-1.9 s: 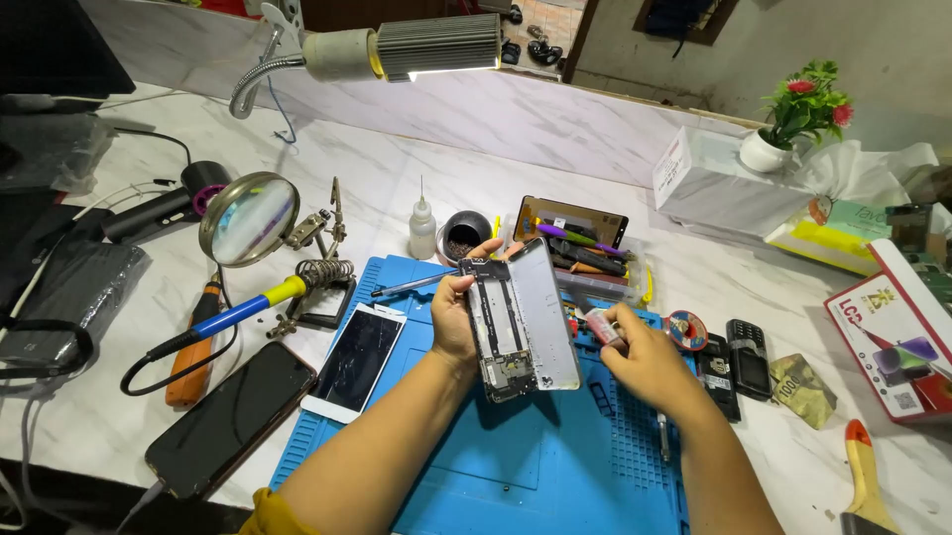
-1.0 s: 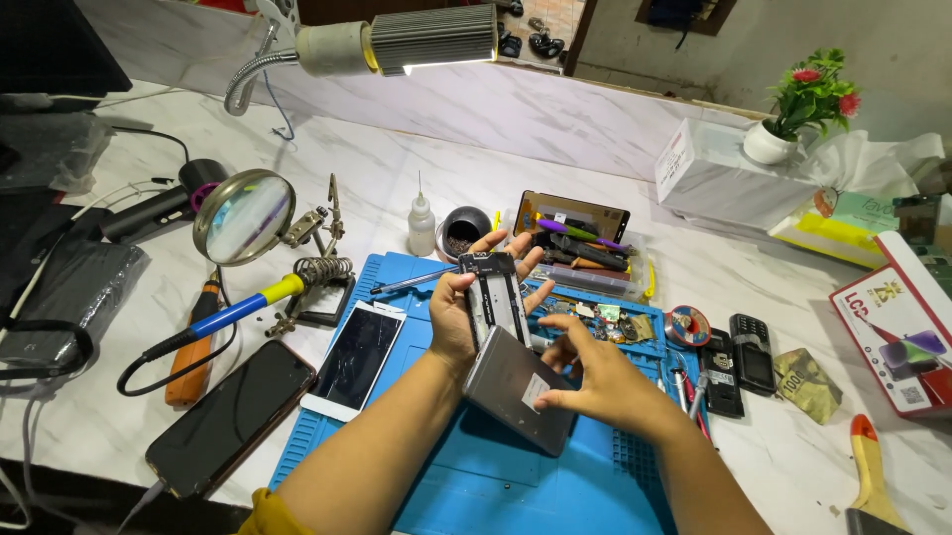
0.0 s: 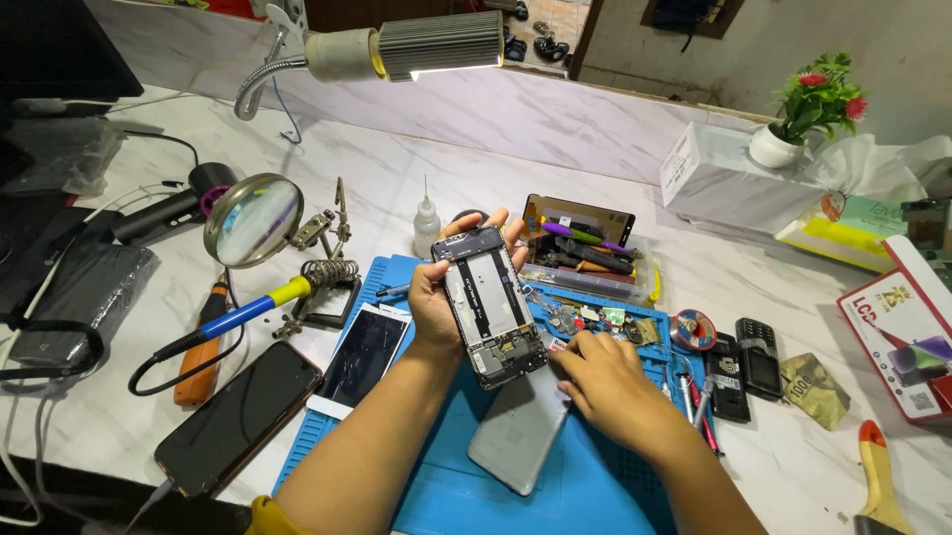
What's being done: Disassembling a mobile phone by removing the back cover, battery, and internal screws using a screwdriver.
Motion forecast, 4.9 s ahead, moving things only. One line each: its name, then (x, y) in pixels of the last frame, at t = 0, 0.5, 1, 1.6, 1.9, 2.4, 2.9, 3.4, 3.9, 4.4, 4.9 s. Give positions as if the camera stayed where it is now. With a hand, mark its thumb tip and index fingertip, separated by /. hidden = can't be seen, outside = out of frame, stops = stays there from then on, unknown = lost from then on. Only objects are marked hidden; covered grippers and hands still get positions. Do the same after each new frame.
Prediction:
opened smartphone with exposed internals: (489, 306) (542, 295) (563, 350) (544, 322) (536, 326) (535, 325) (530, 324) (525, 321) (523, 317) (518, 308) (515, 306)
gray precision screwdriver: (702, 403) (702, 403) (702, 403) (702, 403) (702, 403) (705, 411) (712, 401) (709, 339) (636, 351) (527, 370) (537, 373)
left hand: (453, 268)/(476, 222) (480, 281)/(506, 215) (559, 298)/(617, 337) (537, 303)/(558, 282) (528, 274)/(576, 282) (532, 276)/(579, 291) (532, 283)/(554, 275) (518, 265)/(561, 274) (506, 257)/(570, 279) (495, 251)/(563, 263) (497, 252)/(553, 269)
right hand: (562, 386)/(551, 359) (598, 319)/(600, 290) (638, 311)/(642, 287) (711, 370)/(706, 373) (702, 378)/(705, 361) (703, 381)/(709, 369) (693, 397)/(718, 368) (710, 342)/(685, 326) (680, 379)/(643, 346) (536, 386)/(532, 373) (547, 382)/(539, 372)

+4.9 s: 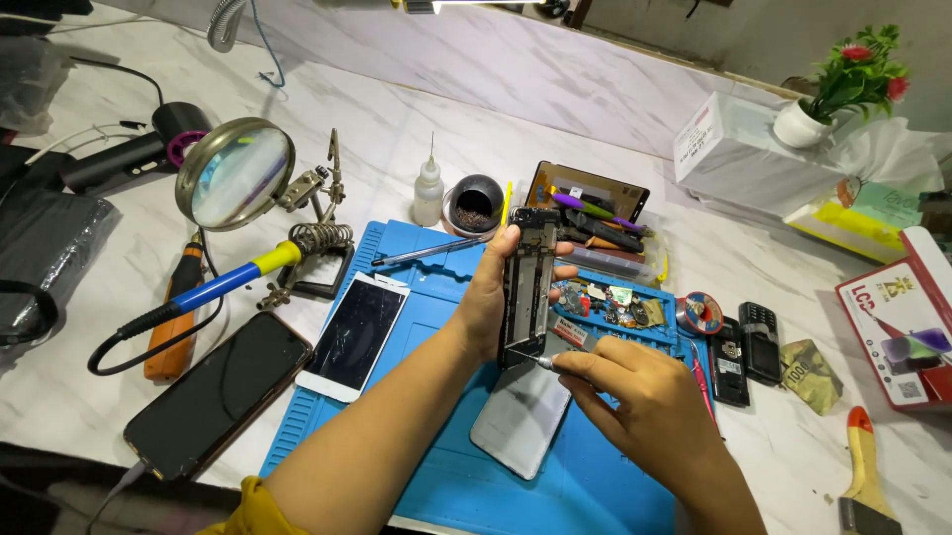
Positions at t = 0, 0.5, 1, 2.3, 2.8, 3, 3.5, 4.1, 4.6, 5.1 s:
left hand: (513, 227)/(571, 248) (524, 235)/(545, 234) (516, 235)/(530, 240) (521, 234)/(533, 237) (524, 237)/(535, 241) (522, 235)/(533, 241) (526, 239)/(538, 234) (542, 250)/(529, 234) (530, 241)/(521, 235) (525, 240)/(523, 237)
right hand: (565, 374)/(557, 363) (561, 377)/(554, 366) (553, 369)/(567, 378) (553, 377)/(575, 362) (555, 378)/(574, 341) (561, 362)/(565, 354) (553, 379)/(561, 353) (561, 365)/(558, 355) (565, 379)/(568, 373) (558, 377)/(550, 369)

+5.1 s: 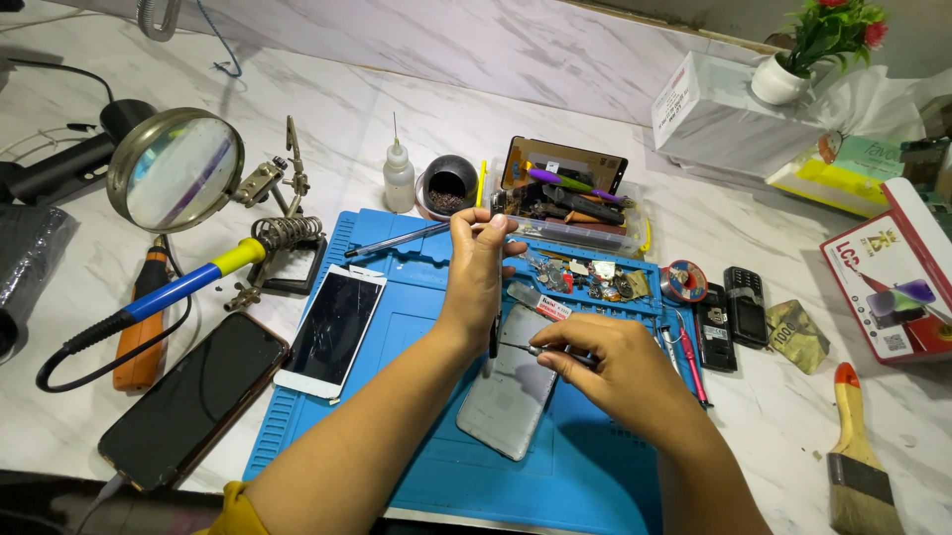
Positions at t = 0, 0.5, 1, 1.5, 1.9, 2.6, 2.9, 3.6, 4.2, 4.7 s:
opened smartphone with exposed internals: (498, 285) (500, 285) (500, 285) (505, 281) (516, 280) (513, 276) (515, 276) (501, 280) (535, 284) (528, 278)
gray precision screwdriver: (558, 354) (557, 353) (558, 355) (549, 353) (553, 358) (556, 355) (559, 356) (594, 311) (637, 303) (603, 319)
left hand: (496, 220)/(496, 218) (499, 221)/(498, 218) (500, 222)/(497, 217) (512, 228)/(506, 222) (525, 239)/(515, 229) (522, 235)/(508, 225) (523, 236)/(509, 225) (467, 212)/(515, 224) (506, 224)/(567, 240) (487, 223)/(559, 231)
right hand: (539, 359)/(531, 351) (539, 359)/(531, 350) (541, 357)/(533, 349) (553, 342)/(544, 351) (554, 356)/(558, 322) (553, 354)/(548, 321) (555, 362)/(551, 316) (576, 318)/(572, 292) (637, 313)/(633, 291) (565, 337)/(649, 294)

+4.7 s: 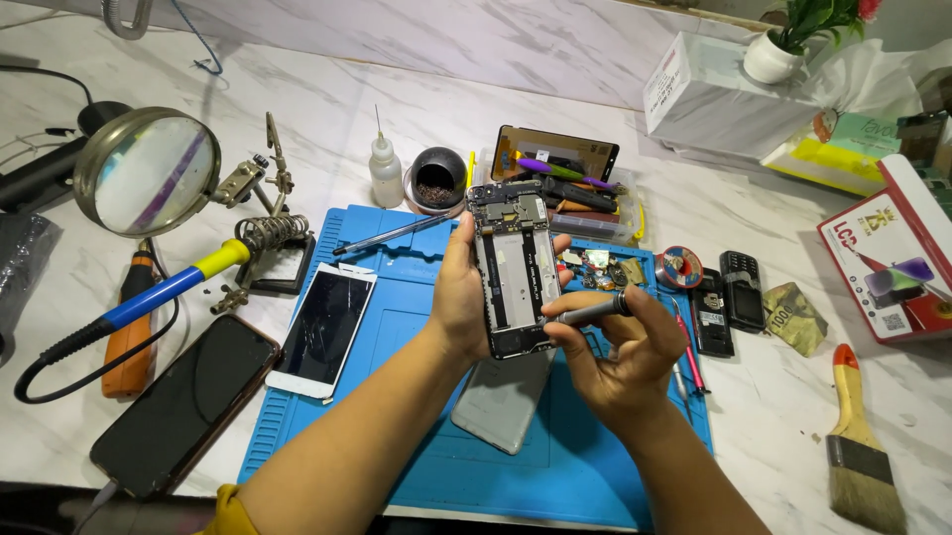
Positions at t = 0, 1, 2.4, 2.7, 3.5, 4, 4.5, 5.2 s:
gray precision screwdriver: (591, 311) (583, 307) (569, 312) (576, 304) (586, 316) stops
right hand: (553, 330)/(635, 283) (544, 321)/(627, 281) (543, 328)/(604, 280) (548, 326)/(616, 273) (566, 324)/(623, 292) (568, 323)/(628, 283) (565, 322)/(624, 281) (559, 325)/(629, 289)

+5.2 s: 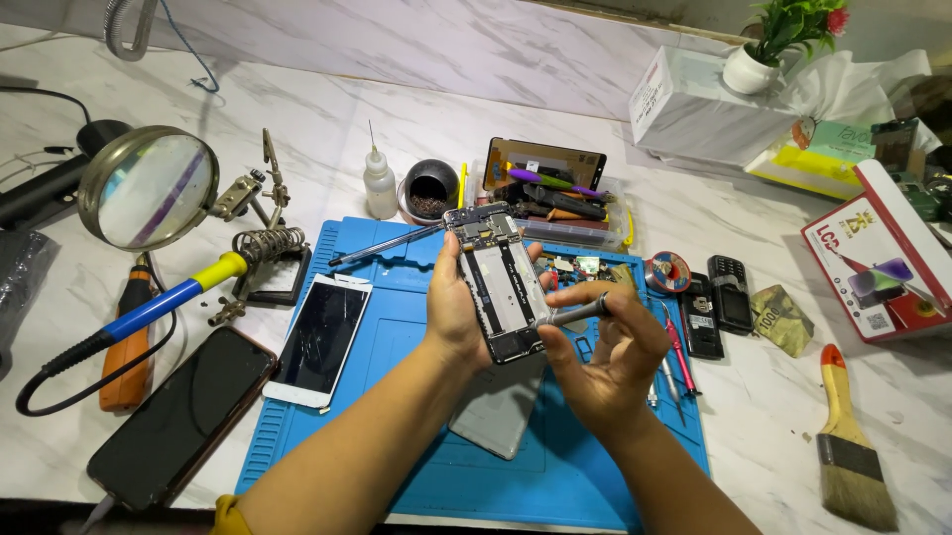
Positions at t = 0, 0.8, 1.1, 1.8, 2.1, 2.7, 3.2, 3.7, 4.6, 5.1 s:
opened smartphone with exposed internals: (498, 282) (500, 280) (503, 278) (514, 303) (521, 303) (523, 305) (510, 282) stops
gray precision screwdriver: (576, 312) (605, 291) (608, 282) (587, 272) (600, 269) (638, 265) (586, 299) (593, 295) (581, 299) (593, 307)
left hand: (455, 236)/(524, 234) (454, 238)/(515, 231) (462, 234)/(517, 232) (509, 228)/(557, 265) (521, 237)/(561, 280) (519, 238)/(574, 285) (482, 220)/(552, 248) (469, 222)/(543, 241) (462, 230)/(529, 237) (468, 233)/(530, 242)
right hand: (549, 327)/(613, 292) (568, 309)/(660, 261) (576, 294)/(657, 249) (562, 289)/(614, 235) (570, 283)/(632, 229) (602, 277)/(693, 229) (552, 314)/(622, 260) (557, 311)/(633, 257) (561, 312)/(609, 262) (580, 308)/(617, 270)

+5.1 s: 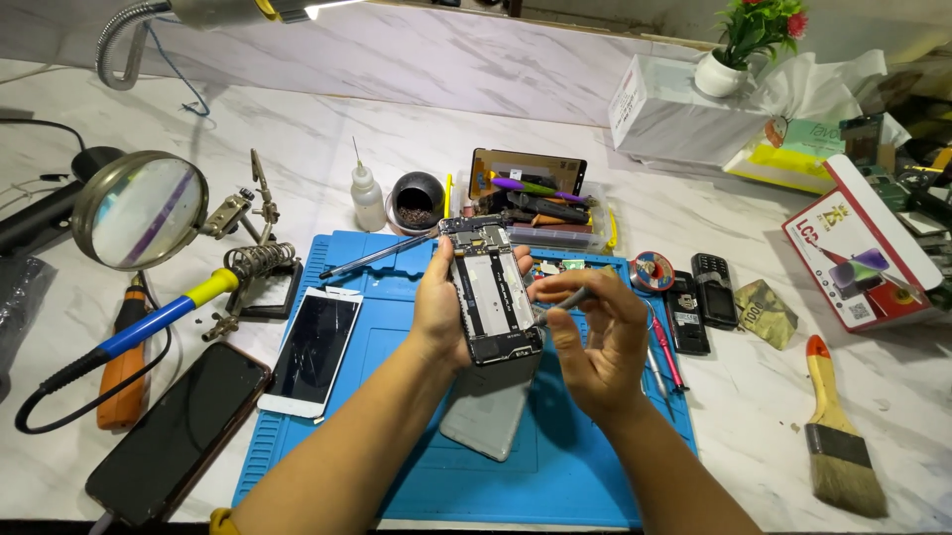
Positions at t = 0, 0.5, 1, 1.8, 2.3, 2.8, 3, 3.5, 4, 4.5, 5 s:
opened smartphone with exposed internals: (491, 290) (488, 288) (489, 289) (487, 288) (486, 287) (487, 288) (487, 288) (479, 281) (482, 283) (478, 282) (470, 276)
gray precision screwdriver: (565, 305) (561, 302) (563, 300) (567, 296) (566, 297) (568, 296) (571, 295) (559, 287) (563, 287) (592, 280) (568, 278)
left hand: (450, 241)/(512, 247) (445, 241)/(512, 246) (447, 240)/(514, 247) (443, 237)/(507, 245) (444, 237)/(508, 245) (446, 236)/(507, 243) (447, 240)/(509, 245) (436, 234)/(499, 240) (438, 236)/(501, 242) (430, 230)/(495, 234) (421, 225)/(487, 227)
right hand: (554, 307)/(585, 267) (553, 310)/(588, 273) (569, 305)/(583, 269) (559, 305)/(593, 262) (560, 303)/(595, 264) (563, 303)/(597, 260) (574, 298)/(602, 262) (549, 304)/(590, 250) (541, 301)/(597, 246) (571, 294)/(636, 239) (546, 295)/(588, 239)

